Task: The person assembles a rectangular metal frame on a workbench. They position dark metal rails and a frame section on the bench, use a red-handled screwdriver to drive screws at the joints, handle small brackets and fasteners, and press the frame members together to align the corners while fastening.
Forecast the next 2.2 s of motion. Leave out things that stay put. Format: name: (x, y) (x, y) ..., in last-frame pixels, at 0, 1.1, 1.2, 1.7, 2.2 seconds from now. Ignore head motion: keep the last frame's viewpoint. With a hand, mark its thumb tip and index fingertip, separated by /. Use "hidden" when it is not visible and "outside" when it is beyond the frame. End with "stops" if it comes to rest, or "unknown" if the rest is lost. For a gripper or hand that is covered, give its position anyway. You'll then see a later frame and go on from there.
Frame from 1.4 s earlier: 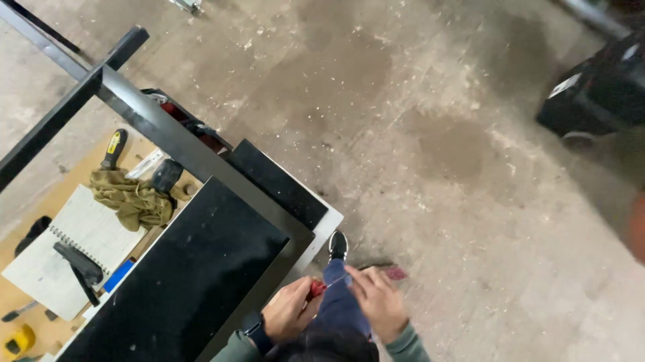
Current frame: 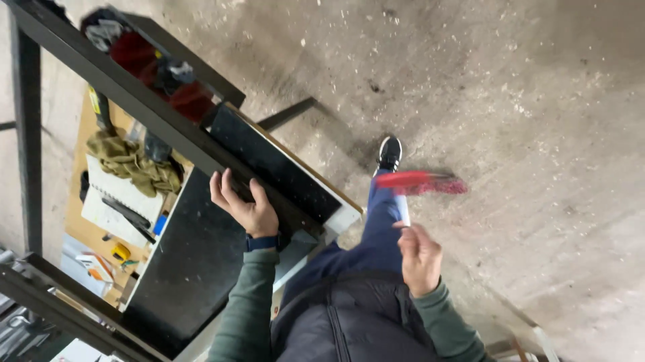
red-handled screwdriver: (403, 184) (377, 340) (364, 318) (342, 277) (343, 282)
left hand: (254, 185)/(230, 174) (338, 360)/(353, 342) (331, 317)/(338, 297) (341, 232)/(347, 219) (343, 231)/(348, 220)
right hand: (389, 245)/(382, 239) (369, 334)/(375, 298) (360, 315)/(374, 289) (333, 280)/(341, 261) (339, 281)/(343, 264)

